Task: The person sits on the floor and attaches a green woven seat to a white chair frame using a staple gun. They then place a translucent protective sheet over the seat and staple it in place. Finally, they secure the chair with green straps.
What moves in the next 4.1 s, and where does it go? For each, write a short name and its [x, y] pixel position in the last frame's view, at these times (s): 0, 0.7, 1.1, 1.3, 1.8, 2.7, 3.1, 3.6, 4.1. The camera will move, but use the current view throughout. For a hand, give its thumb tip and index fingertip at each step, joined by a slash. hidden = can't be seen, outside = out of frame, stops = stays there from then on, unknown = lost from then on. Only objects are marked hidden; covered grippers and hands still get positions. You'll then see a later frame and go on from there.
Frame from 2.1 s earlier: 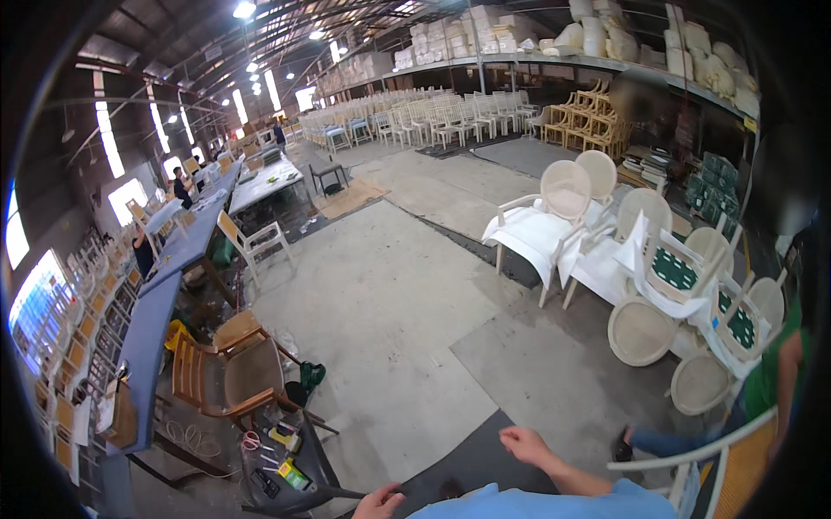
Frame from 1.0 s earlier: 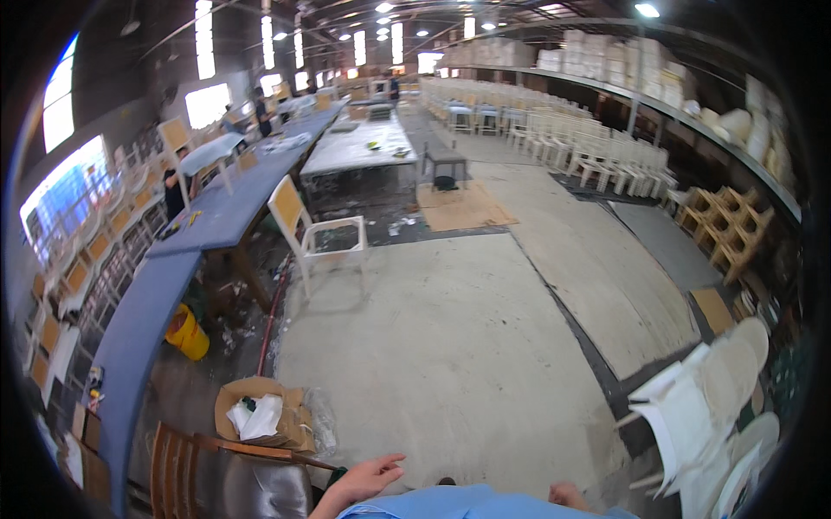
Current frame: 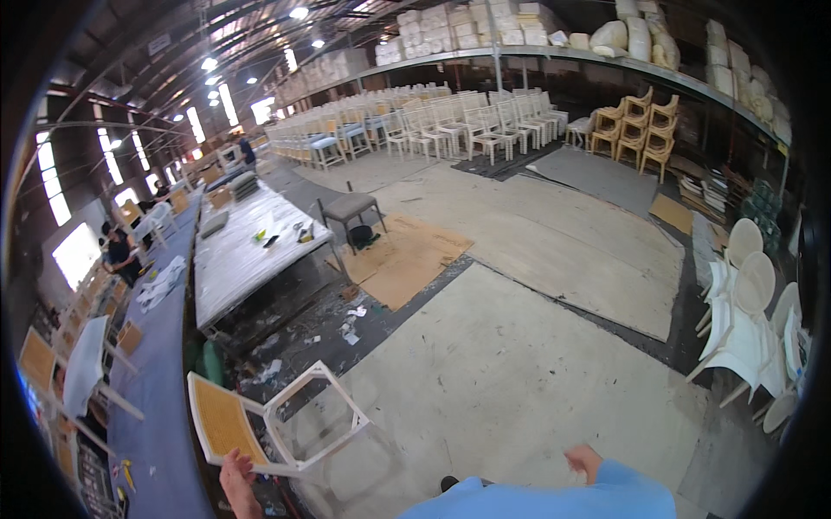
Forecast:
white chair frame with cane back: [273, 422] [279, 427] [321, 403] [355, 401] [493, 416] outside [663, 505] [653, 511] [657, 518]
left hand: [225, 452]/[236, 448] [199, 405]/[205, 414] [269, 347]/[273, 352] [335, 336]/[339, 335] [534, 372]/[535, 363] [712, 478]/[710, 473] [688, 482]/[699, 464] outside outside
right hand: [557, 456]/[563, 465] outside outside outside outside outside outside outside unknown

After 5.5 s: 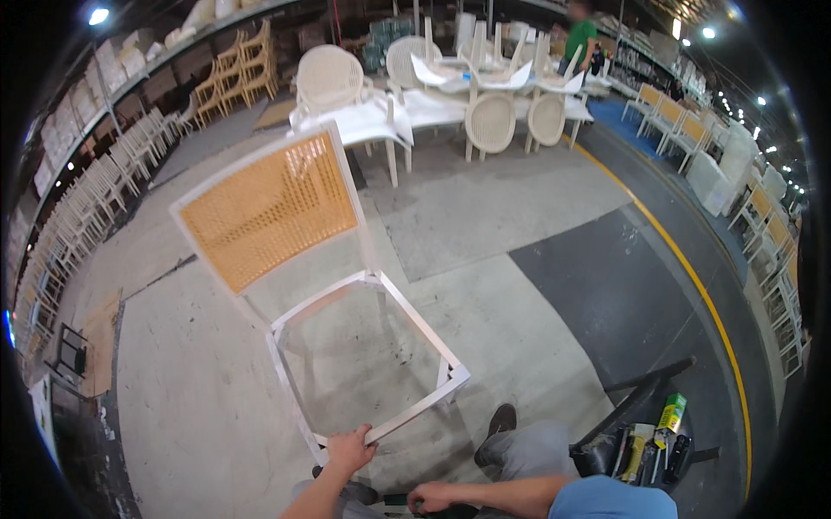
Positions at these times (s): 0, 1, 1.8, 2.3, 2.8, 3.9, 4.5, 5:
white chair frame with cane back: [325, 298] [281, 448] stops
green webbing strap: [439, 510] [422, 483] [444, 426] [559, 446] [499, 448] [466, 479] [462, 484] [409, 464]
left hand: [378, 443]/[367, 427] [425, 474]/[420, 449] [246, 425]/[248, 414] [425, 501]/[430, 466] [428, 477]/[436, 458] [419, 484]/[419, 471] [450, 506]/[451, 491] [398, 479]/[402, 468]
right hand: [419, 511]/[408, 509] [426, 475]/[412, 454] [722, 317]/[708, 263] [779, 238]/[767, 184] [554, 436]/[543, 402] [547, 469]/[533, 457] [447, 464]/[437, 465] [430, 459]/[425, 443]

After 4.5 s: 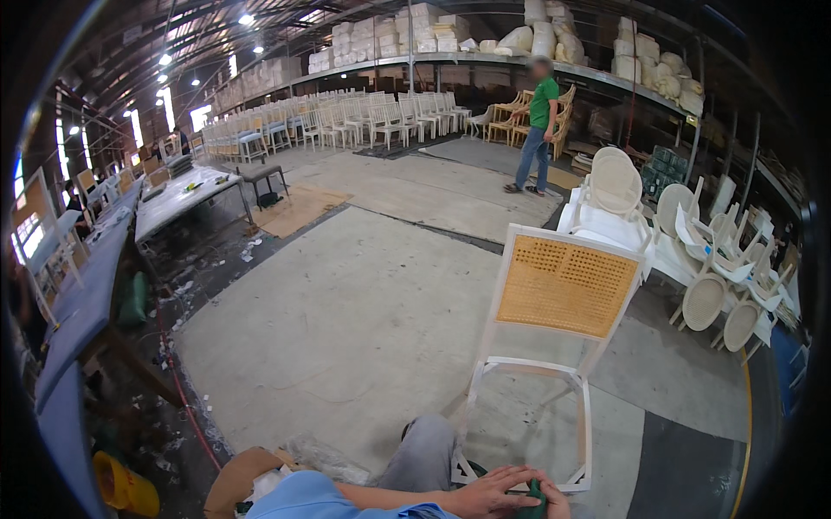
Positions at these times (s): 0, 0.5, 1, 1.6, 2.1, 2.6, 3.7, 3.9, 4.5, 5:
green webbing strap: [532, 501] [493, 474] [482, 487] [472, 488] [487, 500] [487, 494] [481, 503] [501, 490] [507, 482] [498, 454]
left hand: [524, 502]/[541, 490] [492, 471]/[497, 468] [484, 484]/[492, 479] [476, 487]/[482, 479] [501, 481]/[498, 480] [498, 488]/[499, 481] [492, 493]/[491, 491] [508, 477]/[505, 460] [506, 470]/[509, 461] [497, 419]/[492, 411]
right hand: [535, 483]/[526, 481] [504, 484]/[510, 473] [496, 501]/[506, 490] [498, 485]/[486, 487] [501, 492]/[498, 494] [502, 490]/[505, 485] [498, 499]/[501, 491] [520, 482]/[525, 473] [521, 472]/[526, 465] [512, 415]/[513, 414]

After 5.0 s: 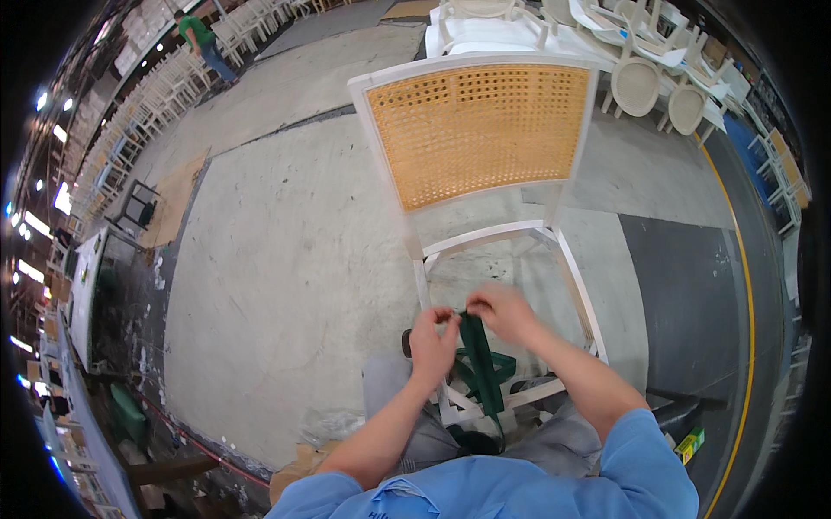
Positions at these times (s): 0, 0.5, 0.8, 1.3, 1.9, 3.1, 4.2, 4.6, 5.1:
white chair frame with cane back: [486, 234] [489, 229] [487, 231] [533, 231] [505, 247] [510, 231] [506, 229] [506, 229] [491, 225]
green webbing strap: [479, 363] [459, 321] [463, 315] [491, 333] [497, 356] [459, 327] [456, 331] [457, 331] [464, 340]
yellow pneumatic staple gun: hidden hidden hidden hidden [665, 472] [465, 258] [455, 264] [461, 263] [599, 298]
left hand: [457, 321]/[446, 313] [439, 269]/[425, 272] [436, 264]/[423, 272] [441, 255]/[441, 259] [445, 246]/[438, 255] [449, 258]/[431, 271] [453, 268]/[422, 264] [452, 269]/[420, 265] [438, 261]/[409, 257]
right hand: [472, 311]/[473, 307] [444, 249]/[447, 247] [442, 255]/[446, 254] [444, 253]/[450, 241] [641, 462]/[649, 467] [458, 250]/[465, 254] [448, 260]/[455, 263] [451, 257]/[459, 262] [597, 281]/[600, 280]

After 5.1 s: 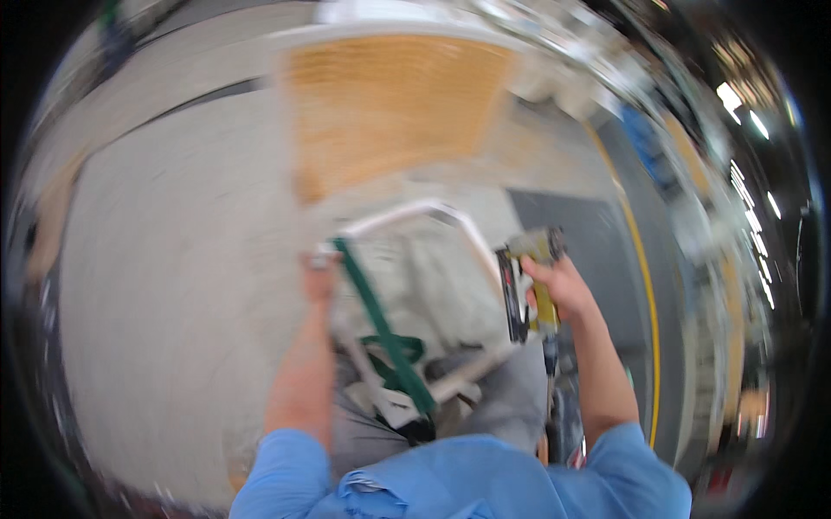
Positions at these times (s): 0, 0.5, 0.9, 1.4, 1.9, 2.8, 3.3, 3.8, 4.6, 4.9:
white chair frame with cane back: [396, 214] [394, 227] [398, 197] [420, 201] stops
green webbing strap: [387, 335] [411, 353] [411, 353] [405, 335] [403, 338] [393, 318] [392, 308] [377, 333] [366, 331] [362, 319]
yellow pneumatic staple gun: [534, 279] [601, 410] [593, 412] stops
left hand: [344, 254]/[311, 252] [371, 342]/[360, 335] [362, 307]/[340, 295] [402, 325]/[398, 327] [423, 396]/[421, 397] [424, 352]/[438, 356] [420, 355]/[434, 361] [349, 357]/[356, 361] [402, 358]/[396, 357] [393, 350]/[390, 351]
right hand: [524, 263]/[524, 262] [613, 394]/[603, 398] [603, 405]/[600, 407] [560, 355]/[557, 346] [406, 380]/[402, 381] [424, 356]/[421, 361] [405, 353]/[402, 357] [402, 358]/[400, 359] [382, 321]/[375, 330] [402, 333]/[388, 340]

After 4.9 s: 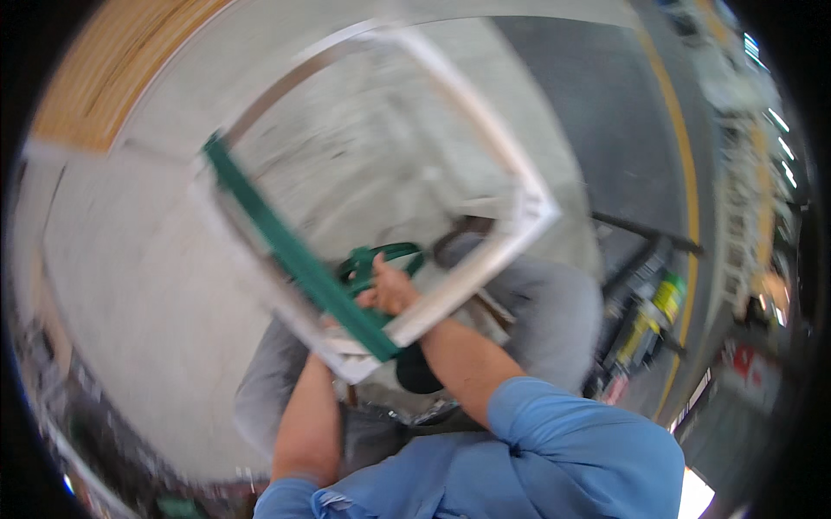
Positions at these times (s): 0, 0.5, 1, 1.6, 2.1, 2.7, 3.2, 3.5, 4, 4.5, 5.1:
green webbing strap: [309, 272] [331, 249] [355, 241] [380, 218] [379, 213] [375, 227] [357, 262] [371, 292] [352, 272] [350, 269] [360, 285]
yellow pneumatic staple gun: [638, 332] [638, 332] [661, 331] [455, 355] [440, 357] [538, 374] [549, 368] [529, 367] [452, 345] [434, 354] [672, 340]
left hand: [365, 289]/[363, 289] [368, 262]/[367, 258] [376, 266]/[374, 273] [401, 257]/[390, 267] [394, 260]/[392, 257] [366, 272]/[371, 271] [425, 316]/[412, 295] [410, 344]/[422, 340] [354, 277]/[376, 281] [353, 273]/[376, 279] [407, 313]/[424, 309]
right hand: [373, 255]/[358, 271] [645, 321]/[646, 323] [647, 327]/[657, 315] [433, 362]/[447, 344] [419, 364]/[431, 344] [515, 371]/[519, 352] [529, 369]/[529, 356] [507, 373]/[511, 355] [420, 348]/[433, 327] [408, 358]/[420, 336] [676, 318]/[669, 308]

